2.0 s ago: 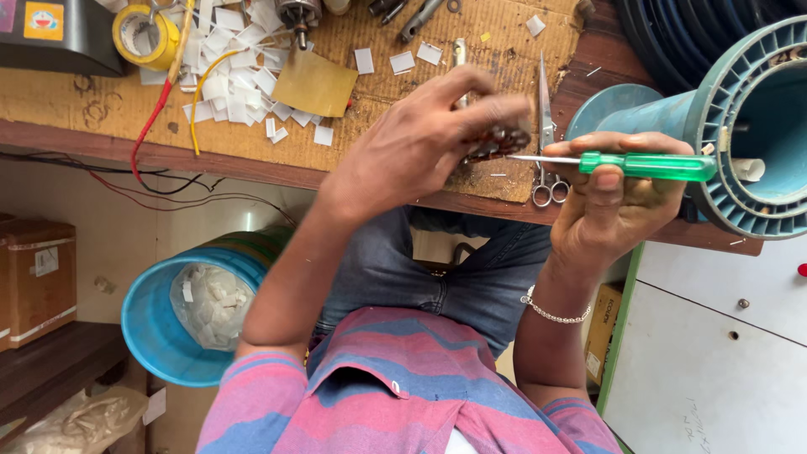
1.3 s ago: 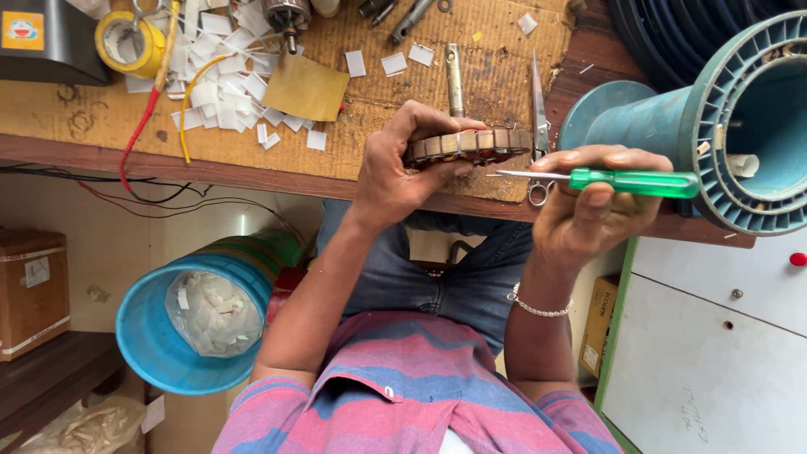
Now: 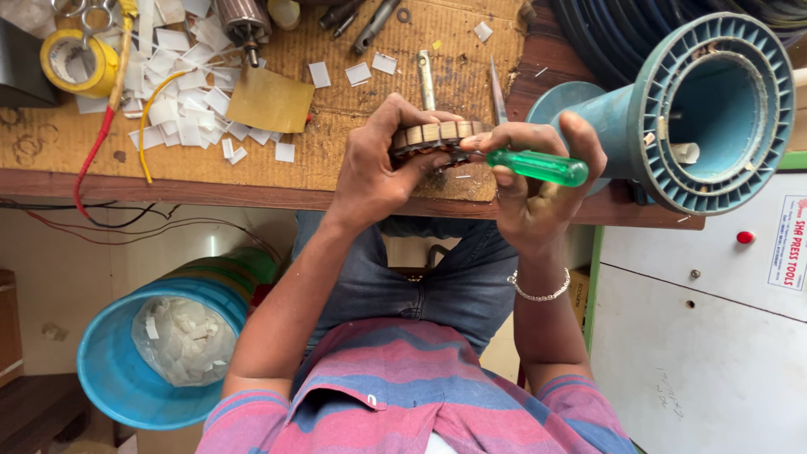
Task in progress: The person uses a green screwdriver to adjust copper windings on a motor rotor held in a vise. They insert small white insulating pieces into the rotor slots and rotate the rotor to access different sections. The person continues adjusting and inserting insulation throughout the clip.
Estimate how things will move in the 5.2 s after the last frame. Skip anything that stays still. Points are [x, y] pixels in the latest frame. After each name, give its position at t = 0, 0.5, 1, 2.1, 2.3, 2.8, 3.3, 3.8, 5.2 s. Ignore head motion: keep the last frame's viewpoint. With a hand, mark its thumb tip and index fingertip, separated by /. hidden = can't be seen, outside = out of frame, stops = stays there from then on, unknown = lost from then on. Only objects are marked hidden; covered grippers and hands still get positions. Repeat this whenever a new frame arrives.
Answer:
copper-wound motor rotor with shaft: [436, 139] [435, 146] [432, 153] [445, 136] [445, 134] [443, 140] [432, 161] [428, 145] [426, 146]
green-handled screwdriver: [514, 161] [562, 142] [509, 150] [516, 170] [523, 173] [571, 123] [470, 168] stops
small white insulating piece: [483, 32] [483, 32] [483, 32] [483, 32] [483, 32] [483, 32] [483, 32] hidden [454, 153]
left hand: [446, 157]/[427, 131] [436, 162]/[411, 133] [442, 174]/[420, 138] [452, 152]/[463, 117] [451, 149]/[463, 118] [445, 151]/[450, 115] [427, 179]/[430, 138] [424, 161]/[415, 118] [433, 166]/[441, 120]
right hand: [499, 171]/[577, 119] [548, 153]/[658, 120] [505, 156]/[576, 117] [500, 162]/[566, 155] [502, 166]/[565, 169] [544, 134]/[655, 105] [522, 59]/[515, 25] [509, 27]/[504, 24] [464, 156]/[458, 152]

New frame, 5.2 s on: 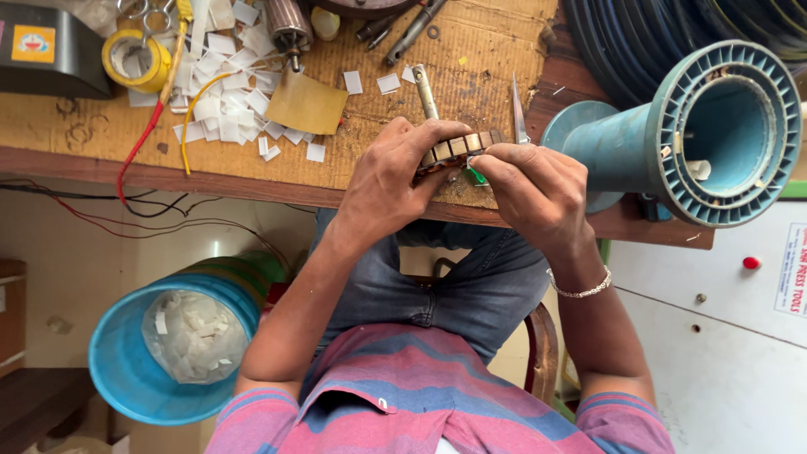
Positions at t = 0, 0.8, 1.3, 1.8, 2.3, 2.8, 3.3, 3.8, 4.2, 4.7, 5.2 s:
copper-wound motor rotor with shaft: [448, 151] [458, 150] [454, 152] [456, 152] [456, 154] [459, 155] [455, 147] [458, 153] [458, 157] [468, 156] [470, 166]
small white insulating piece: [472, 161] [469, 161] [469, 161] [469, 160] [473, 160] [473, 160] hidden hidden hidden hidden [469, 181]
left hand: [453, 171]/[465, 126] [451, 170]/[463, 126] [452, 173]/[463, 123] [457, 170]/[463, 127] [464, 168]/[464, 125] [465, 170]/[465, 130] [456, 168]/[465, 126] [452, 177]/[477, 129] [452, 178]/[481, 132] [456, 178]/[500, 133] [452, 188]/[499, 144]
right hand: [485, 162]/[480, 158] [492, 182]/[476, 160] [493, 184]/[473, 162] [492, 188]/[471, 163] [497, 195]/[471, 163] [467, 182]/[469, 161] [492, 178]/[470, 154] [490, 189]/[472, 164] [490, 195]/[479, 169] [494, 193]/[488, 165] [478, 181]/[512, 148]

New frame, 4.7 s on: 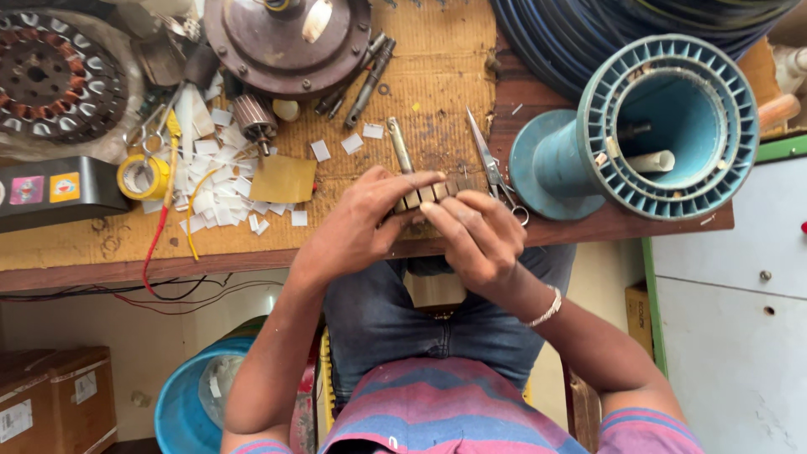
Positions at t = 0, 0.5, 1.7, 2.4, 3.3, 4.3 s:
copper-wound motor rotor with shaft: [419, 195] [426, 203] [421, 217] [425, 219] [430, 191] [430, 194]
left hand: [414, 217]/[441, 171] [416, 225]/[446, 179] [435, 242]/[420, 207] [445, 245]/[432, 198] [438, 209]/[423, 162] [421, 204]/[422, 165]
right hand: [451, 224]/[433, 202] [438, 215]/[459, 179] [434, 230]/[438, 200] [438, 232]/[447, 205] [452, 177]/[458, 178] [458, 193]/[452, 184]

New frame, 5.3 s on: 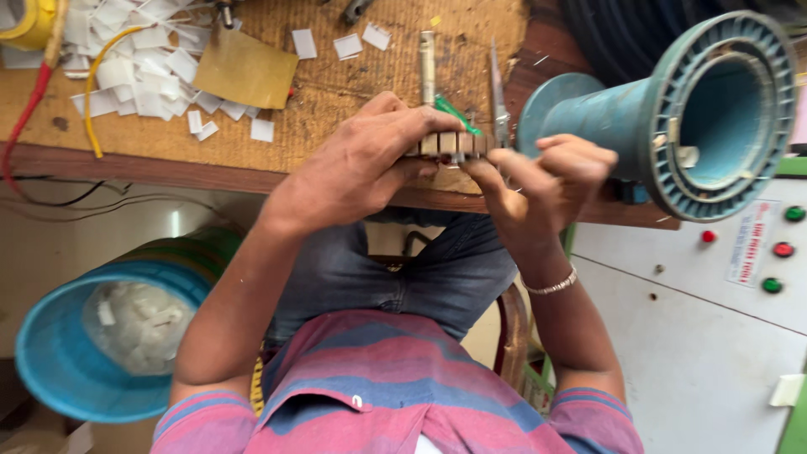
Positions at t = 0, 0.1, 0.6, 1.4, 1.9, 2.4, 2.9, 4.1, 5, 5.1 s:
copper-wound motor rotor with shaft: [439, 145] [446, 161] [442, 176] [448, 172] [451, 169] [452, 169] [453, 166] [455, 128] [442, 181] [442, 176]
left hand: [433, 173]/[459, 130] [426, 182]/[461, 139] [454, 208]/[440, 155] [454, 203]/[454, 164] [464, 196]/[455, 160] [468, 199]/[459, 170] [467, 198]/[458, 169] [458, 148]/[457, 99] [453, 209]/[450, 174] [456, 199]/[443, 167]
right hand: [465, 151]/[498, 150] [461, 172]/[502, 136] [451, 186]/[465, 151] [462, 199]/[471, 166] [462, 188]/[474, 157] [465, 182]/[477, 156] [461, 184]/[479, 163] [492, 138]/[492, 135] [451, 198]/[472, 183] [450, 196]/[470, 181]

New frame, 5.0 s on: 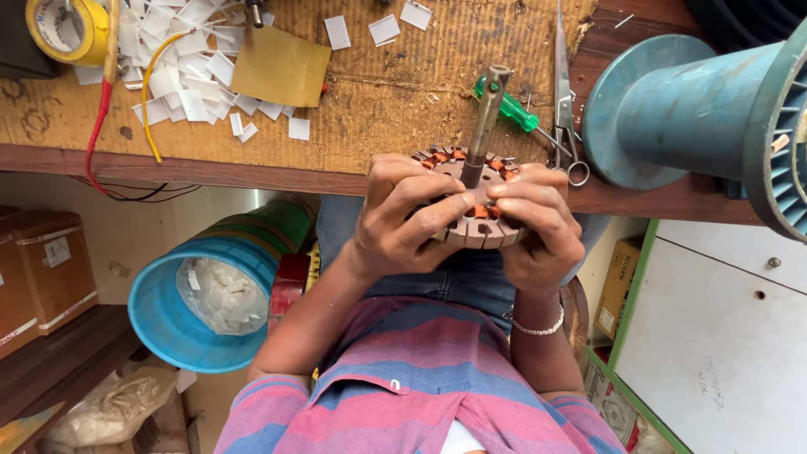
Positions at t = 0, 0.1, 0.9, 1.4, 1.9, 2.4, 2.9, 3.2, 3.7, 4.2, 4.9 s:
copper-wound motor rotor with shaft: [467, 199] [466, 194] [464, 200] [492, 141] [486, 146] [481, 187] [487, 185] [468, 138] [488, 98] [502, 93] [472, 135]
green-handled screwdriver: [522, 117] [522, 117] [522, 117] [518, 96] [630, 121] [557, 182] [569, 179] [535, 208] [452, 234] [600, 242] [581, 231]
left hand: [479, 230]/[472, 197] [481, 221]/[463, 191] [476, 223]/[447, 204] [491, 170]/[470, 131] [461, 172]/[464, 124] [476, 231]/[480, 198] [497, 220]/[469, 184] [464, 171]/[400, 96] [466, 131]/[455, 82] [496, 115]/[499, 63] [448, 149]/[470, 113]
right hand: [479, 215]/[502, 201] [478, 214]/[499, 198] [467, 247]/[483, 209] [551, 113]/[532, 62] [604, 130]/[646, 91] [544, 189]/[555, 158] [542, 177]/[559, 156] [512, 208]/[533, 186] [431, 252]/[424, 214] [584, 265]/[644, 203] [569, 238]/[666, 206]

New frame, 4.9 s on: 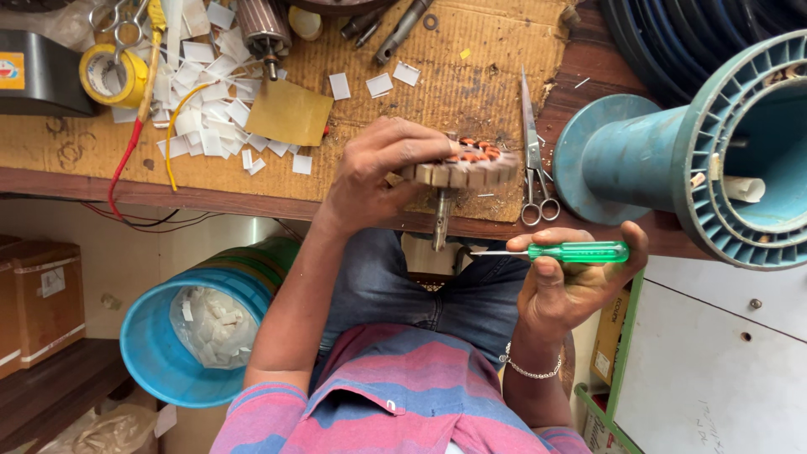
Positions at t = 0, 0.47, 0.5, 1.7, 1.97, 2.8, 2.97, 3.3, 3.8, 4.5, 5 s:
copper-wound motor rotor with shaft: [454, 165] [450, 154] [450, 152] [453, 159] [443, 159] [448, 169] [442, 146] [434, 132] [419, 133] [427, 122] [427, 120]
green-handled screwdriver: [555, 252] [590, 239] [594, 240] [579, 250] [581, 250] [569, 257] [577, 254] [537, 171] [519, 149] [512, 144] [573, 120]
left hand: [433, 178]/[451, 147] [428, 169]/[443, 135] [431, 170]/[439, 131] [421, 174]/[445, 145] [424, 183]/[434, 147] [433, 188]/[463, 169] [435, 153]/[442, 122] [431, 149]/[440, 106] [429, 150]/[433, 101] [431, 142]/[430, 90] [428, 141]/[431, 90]
right hand: [543, 257]/[626, 229] [574, 232]/[712, 240] [580, 231]/[720, 239] [567, 256]/[604, 231] [567, 259]/[601, 232] [556, 264]/[594, 238] [558, 256]/[601, 226] [519, 176]/[574, 132] [499, 155]/[560, 105] [486, 143]/[551, 108] [547, 122]/[700, 87]

